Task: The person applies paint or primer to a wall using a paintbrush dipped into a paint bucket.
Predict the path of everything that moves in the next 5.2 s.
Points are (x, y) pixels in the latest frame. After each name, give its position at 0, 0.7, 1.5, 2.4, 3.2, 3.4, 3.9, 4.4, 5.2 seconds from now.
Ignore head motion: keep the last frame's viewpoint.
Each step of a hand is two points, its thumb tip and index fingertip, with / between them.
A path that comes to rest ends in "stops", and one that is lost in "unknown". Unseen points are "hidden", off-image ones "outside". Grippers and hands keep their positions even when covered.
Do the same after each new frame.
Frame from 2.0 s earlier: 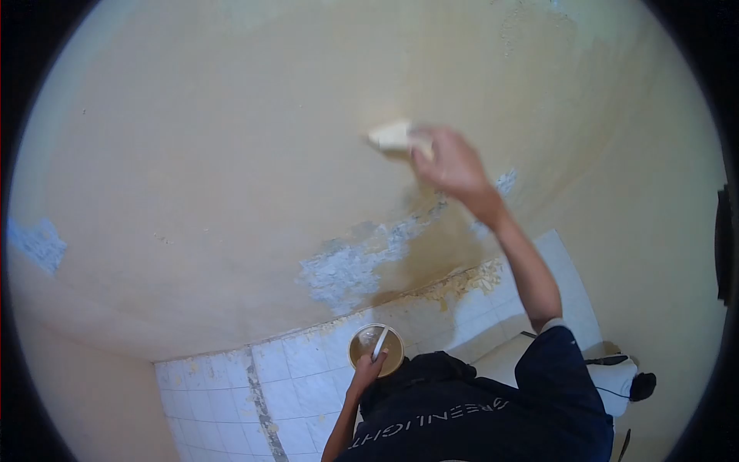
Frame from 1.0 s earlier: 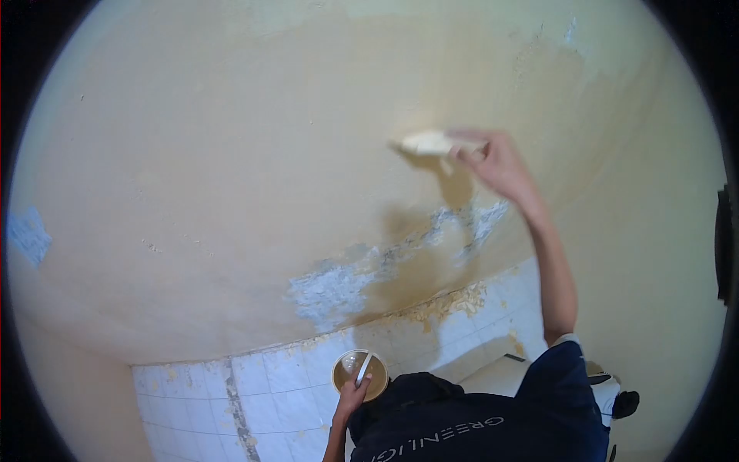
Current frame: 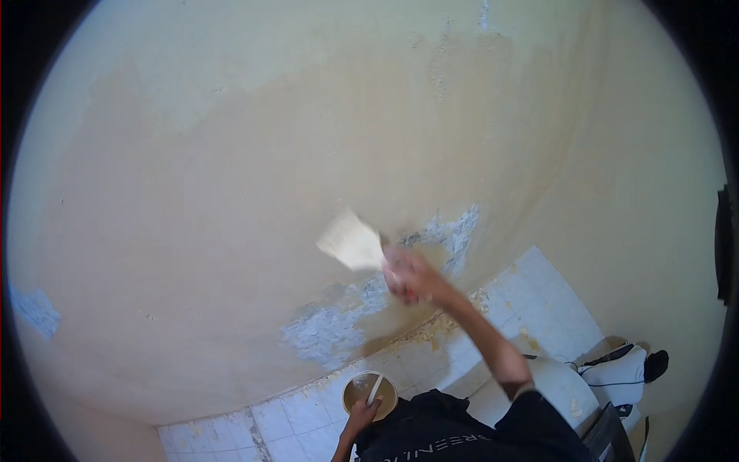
wide paintbrush with red-tipped handle: (360, 248) (398, 285) (430, 327) (320, 390) (325, 401) (326, 401) (329, 398) (330, 400) (337, 355)
small white paint bucket: (369, 396) (368, 399) (356, 411) (313, 419) (317, 415) (319, 414) (317, 414) (317, 414) (323, 404)
left hand: (381, 399)/(376, 392) (376, 398)/(371, 386) (360, 414)/(357, 407) (347, 447)/(337, 422) (357, 447)/(344, 420) (356, 447)/(346, 423) (357, 447)/(346, 420) (354, 446)/(344, 421) (354, 434)/(346, 412)
right hand: (384, 265)/(380, 270) (404, 293)/(407, 303) (429, 335)/(432, 338) (340, 395)/(340, 387) (338, 408)/(337, 407) (339, 409)/(338, 407) (343, 407)/(338, 400) (340, 403)/(341, 401) (358, 366)/(345, 364)

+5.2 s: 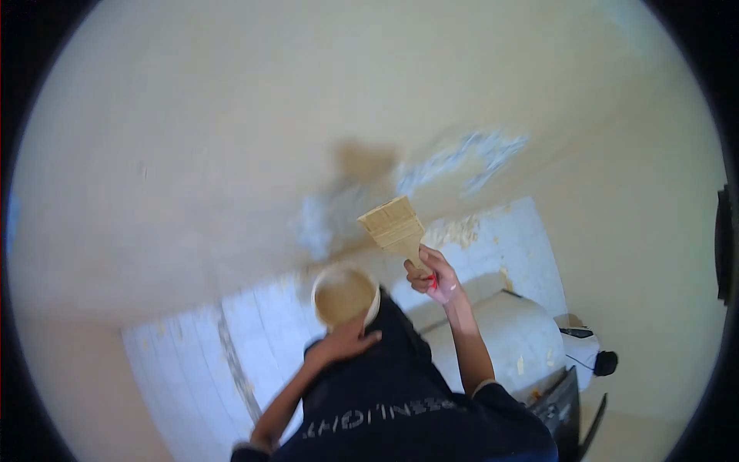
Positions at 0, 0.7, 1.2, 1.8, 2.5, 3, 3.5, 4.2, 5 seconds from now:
wide paintbrush with red-tipped handle: (400, 234) (582, 6) outside (585, 41) outside (446, 197) (420, 229) (383, 274) (405, 283)
small white paint bucket: (345, 297) (391, 287) (400, 286) (397, 288) (389, 292) (373, 265) (364, 282) (350, 311) (369, 308)
left hand: (379, 336)/(369, 308) (418, 311)/(400, 290) (424, 308)/(409, 289) (422, 305)/(408, 281) (412, 304)/(400, 287) (398, 294)/(388, 281) unknown
right hand: (425, 251)/(405, 247) (580, 45)/(589, 26) (585, 44)/(587, 19) (595, 86)/(589, 60) (573, 50)/(581, 15) (458, 210)/(458, 193) unknown

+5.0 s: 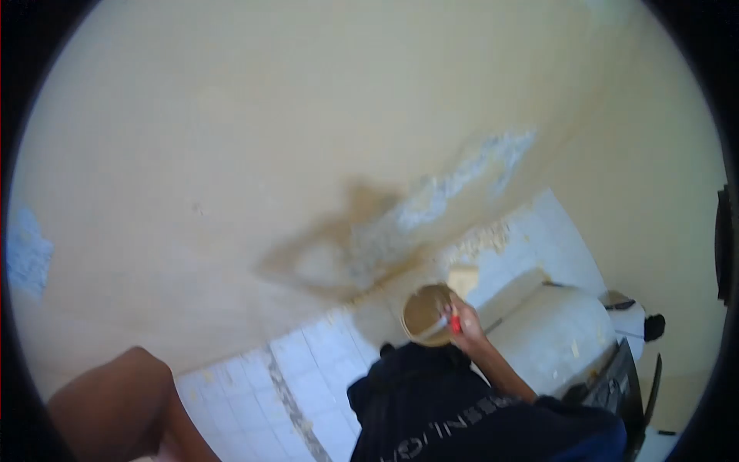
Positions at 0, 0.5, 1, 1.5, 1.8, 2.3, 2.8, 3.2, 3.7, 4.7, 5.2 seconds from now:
wide paintbrush with red-tipped handle: (461, 285) (461, 286) (461, 283) (474, 296) (471, 290) (471, 293) (488, 279) (503, 250) (497, 234) (490, 235) (488, 227)
small white paint bucket: (432, 315) (434, 315) (430, 303) (436, 313) (442, 310) (442, 307) (459, 290) (479, 276) (481, 263) (480, 262) (474, 252)
right hand: (454, 294)/(445, 295) (451, 299)/(444, 302) (453, 289)/(448, 295) (468, 300)/(461, 304) (462, 300)/(457, 304) (461, 297)/(456, 302) (479, 286)/(473, 286) (493, 231)/(487, 229) (496, 243)/(492, 248) (486, 245)/(479, 246) (498, 246)/(484, 256)

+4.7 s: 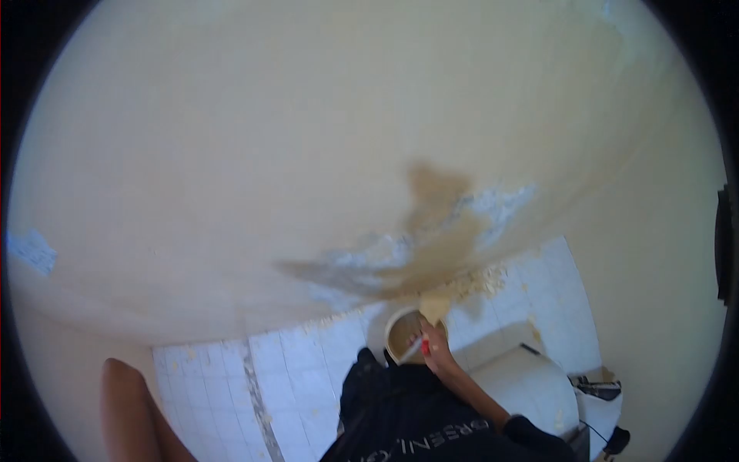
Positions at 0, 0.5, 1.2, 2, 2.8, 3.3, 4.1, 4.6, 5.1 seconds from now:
wide paintbrush with red-tipped handle: (433, 311) (414, 311) (390, 349) (367, 354) (360, 361) (368, 365) (445, 75) hidden outside
small white paint bucket: (413, 336) (390, 333) (369, 349) (353, 362) (347, 367) (339, 363) (355, 354) (315, 365) (302, 356)
left hand: (369, 288)/(345, 238) (412, 354)/(399, 331) (385, 358)/(385, 359) (380, 376)/(377, 372) (374, 381)/(370, 374) (349, 371)/(352, 370) (350, 360)/(347, 346) (321, 375)/(319, 362) (309, 367)/(300, 352)
right hand: (424, 321)/(419, 319) (415, 335)/(403, 339) (408, 365)/(409, 361) (377, 369)/(368, 351) (369, 373)/(373, 368) (383, 370)/(388, 373) (461, 171)/(487, 119) outside (171, 2)/outside

